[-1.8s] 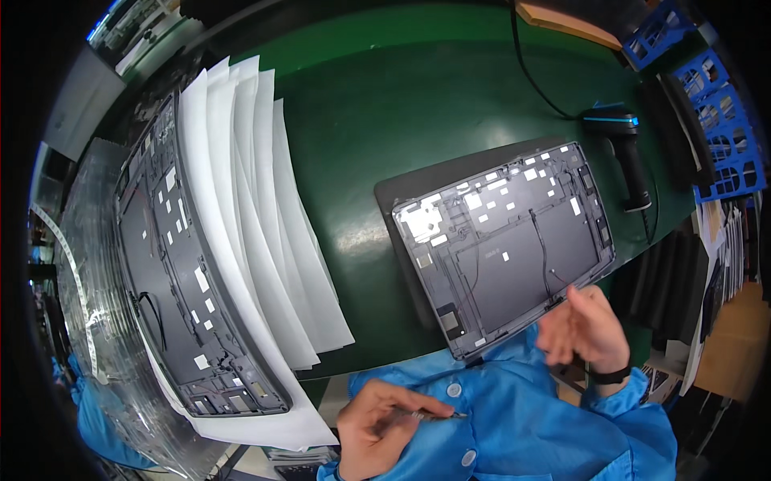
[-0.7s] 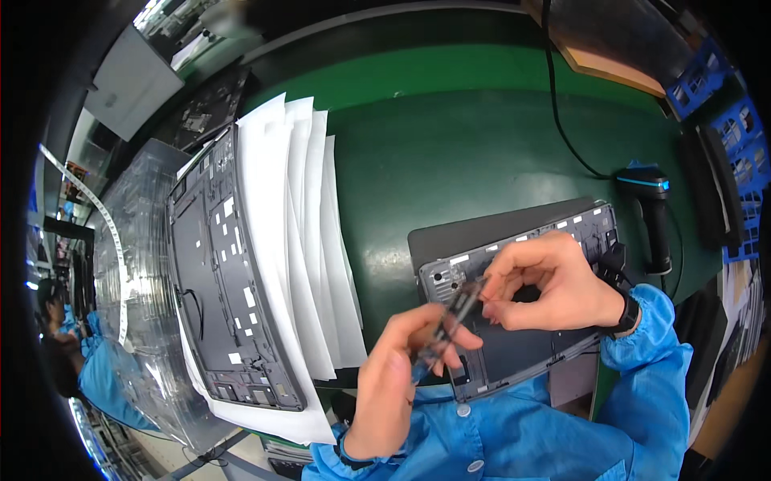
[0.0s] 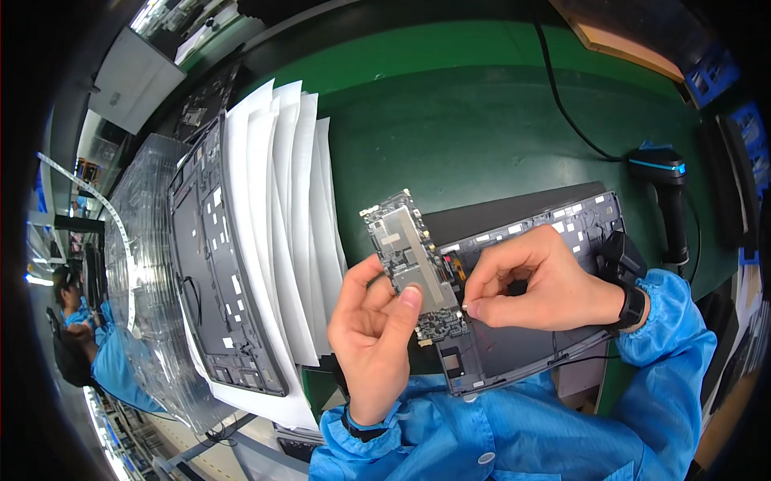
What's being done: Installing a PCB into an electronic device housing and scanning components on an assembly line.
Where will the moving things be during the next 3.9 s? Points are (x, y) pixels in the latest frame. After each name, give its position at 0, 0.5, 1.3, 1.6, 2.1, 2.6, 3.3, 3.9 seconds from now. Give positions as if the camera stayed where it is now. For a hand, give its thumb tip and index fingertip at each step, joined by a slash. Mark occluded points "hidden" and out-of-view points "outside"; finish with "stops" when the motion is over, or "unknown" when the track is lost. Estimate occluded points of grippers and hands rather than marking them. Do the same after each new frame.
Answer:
circuit board: (413, 267) (379, 268) (416, 358) (419, 375) (426, 372) (429, 374) (423, 376) (433, 335)
left hand: (409, 288)/(388, 248) (408, 291)/(379, 253) (413, 374)/(407, 354) (413, 377)/(412, 349) (425, 374)/(429, 350) (427, 375)/(432, 353) (421, 374)/(427, 352) (412, 350)/(413, 313)
right hand: (476, 311)/(476, 308) (486, 316)/(485, 313) (488, 332)/(487, 328) (489, 342)/(486, 339) (499, 345)/(501, 344) (497, 348)/(499, 342) (494, 346)/(489, 343) (494, 283)/(484, 262)

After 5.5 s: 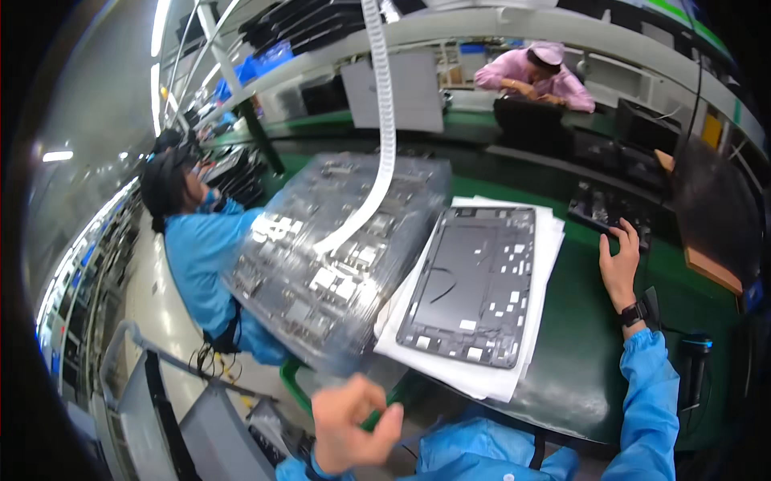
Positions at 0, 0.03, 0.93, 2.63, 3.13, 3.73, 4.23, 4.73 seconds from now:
grey tablet housing: (608, 214) (607, 215) (557, 197) stops
black foam pad: hidden hidden hidden hidden hidden (636, 387) (591, 375) (601, 375)
white barcode label strip: (387, 126) (387, 126) (408, 133) (445, 188) stops
small barcode sticker: hidden hidden (416, 311) hidden hidden (722, 355) (616, 365) (596, 307)
left hand: (406, 413)/(389, 407) (395, 398)/(370, 398) (410, 328)/(419, 309) unknown
right hand: (608, 238)/(616, 230) (599, 238)/(604, 231) (448, 334)/(449, 325) unknown

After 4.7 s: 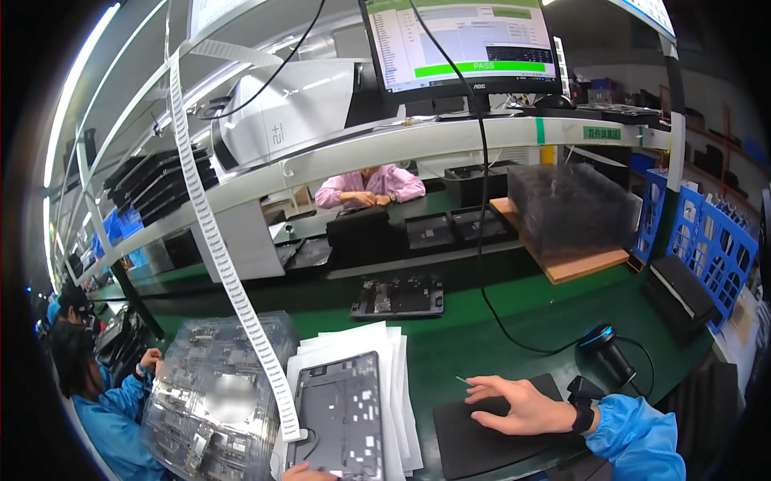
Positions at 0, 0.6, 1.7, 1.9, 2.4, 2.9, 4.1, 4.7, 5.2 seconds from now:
grey tablet housing: (340, 421) (497, 428) (499, 417) stops
circuit board: (200, 445) hidden hidden hidden hidden hidden (480, 459) (498, 436) (453, 449)
black and blue barcode scanner: (605, 349) (605, 349) (605, 349) (605, 349) (609, 341) (570, 412) (558, 408) (535, 456) (599, 351)
small barcode sticker: (461, 380) (594, 323) (527, 422) (526, 423) hidden hidden hidden hidden hidden
left hand: outside (429, 469)/(406, 441) outside outside outside outside (449, 466)/(498, 471) (477, 441)/(513, 440) (448, 467)/(445, 455)
right hand: (478, 418)/(471, 379) (579, 395)/(593, 330) (534, 418)/(537, 427) (531, 420)/(538, 428) (611, 353)/(615, 352) (593, 431)/(577, 403) (573, 433)/(573, 417) (568, 480)/(550, 458) (608, 365)/(625, 338)

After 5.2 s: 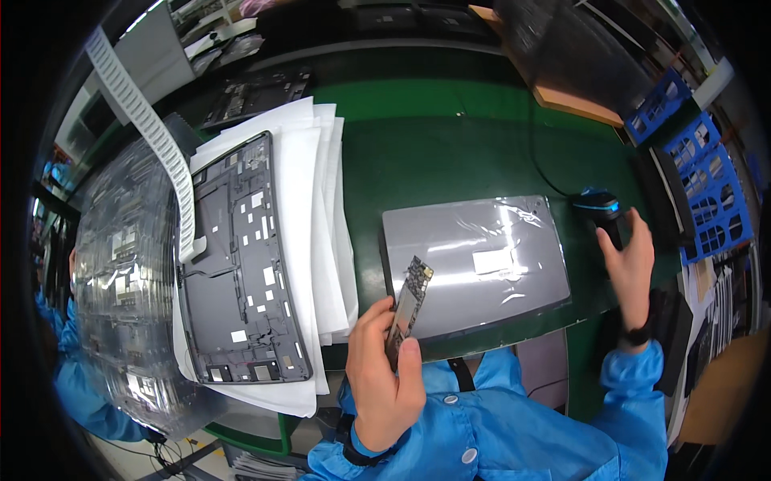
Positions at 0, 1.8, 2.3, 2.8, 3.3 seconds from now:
circuit board: (408, 310) (390, 310) (391, 294) (366, 346) (396, 290)
left hand: (401, 339)/(396, 315) (394, 343)/(378, 317) (393, 322)/(376, 297) (388, 361)/(357, 331) (396, 325)/(390, 296)

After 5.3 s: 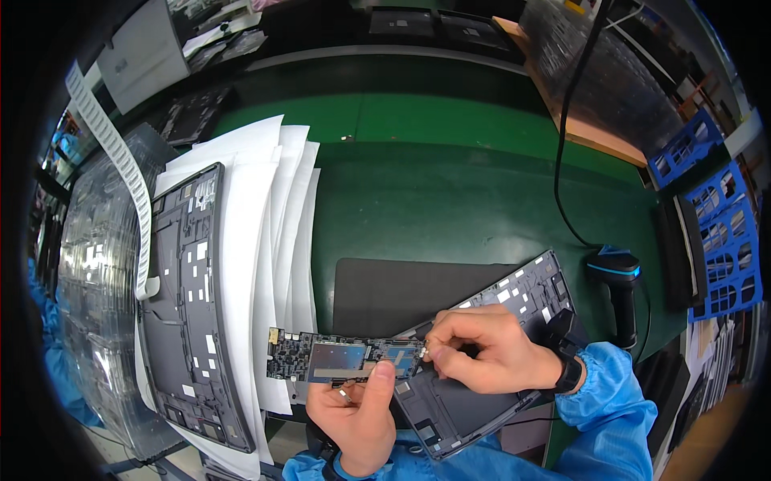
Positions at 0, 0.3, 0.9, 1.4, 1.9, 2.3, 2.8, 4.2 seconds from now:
grey tablet housing: (488, 361) (488, 361) (488, 361) (488, 361) (488, 361) (488, 361) (488, 361) (484, 346)
circuit board: (347, 358) (349, 356) (350, 360) (346, 368) (345, 367) (346, 370) (343, 366) (444, 305)
left hand: (382, 364)/(353, 350) (384, 361)/(357, 349) (377, 367)/(357, 353) (383, 367)/(366, 356) (382, 367)/(367, 358) (384, 366)/(371, 359) (377, 369)/(362, 357) (409, 349)/(362, 302)
right hand: (438, 349)/(437, 352) (434, 352)/(438, 349) (433, 348)/(434, 347) (431, 345)/(434, 347) (431, 346)/(434, 348) (432, 344)/(433, 348) (431, 349)/(430, 349) (511, 402)/(535, 338)

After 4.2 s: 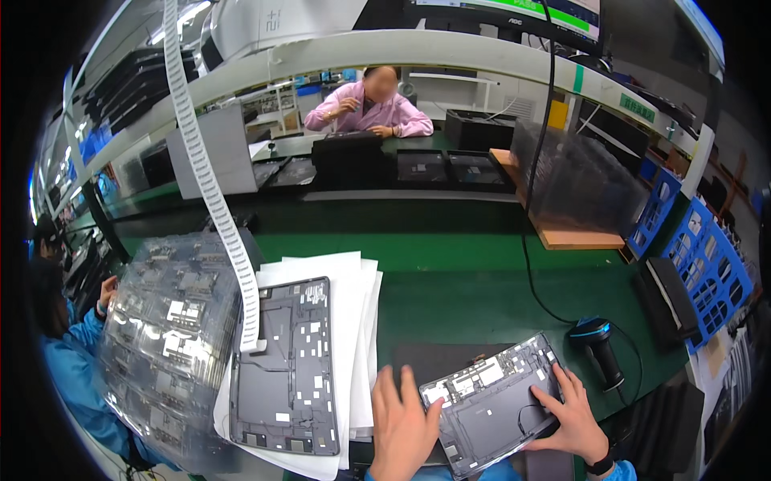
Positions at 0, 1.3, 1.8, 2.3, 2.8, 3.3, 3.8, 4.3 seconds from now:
grey tablet housing: (496, 405) (428, 248) (419, 241) (392, 242) stops
black foam pad: (440, 362) (427, 271) (417, 264) (390, 266) stops
circuit board: (464, 381) (417, 227) (405, 222) (380, 223) stops
white barcode label strip: (205, 180) (205, 180) (205, 180) (205, 180) (186, 150) (196, 150) (203, 151) (204, 151)
left hand: (441, 404)/(408, 373) (421, 441)/(411, 412) outside (238, 361)/(229, 349) (240, 358)/(229, 349) (246, 362)/(247, 353) (260, 362)/(261, 356) (263, 361)/(264, 356)
right hand: (525, 446)/(535, 393) (455, 274)/(464, 251) (460, 267)/(467, 266) (454, 271)/(463, 274) (457, 268)/(465, 271) (456, 265)/(464, 269) (436, 233)/(441, 240) (404, 175)/(403, 184)

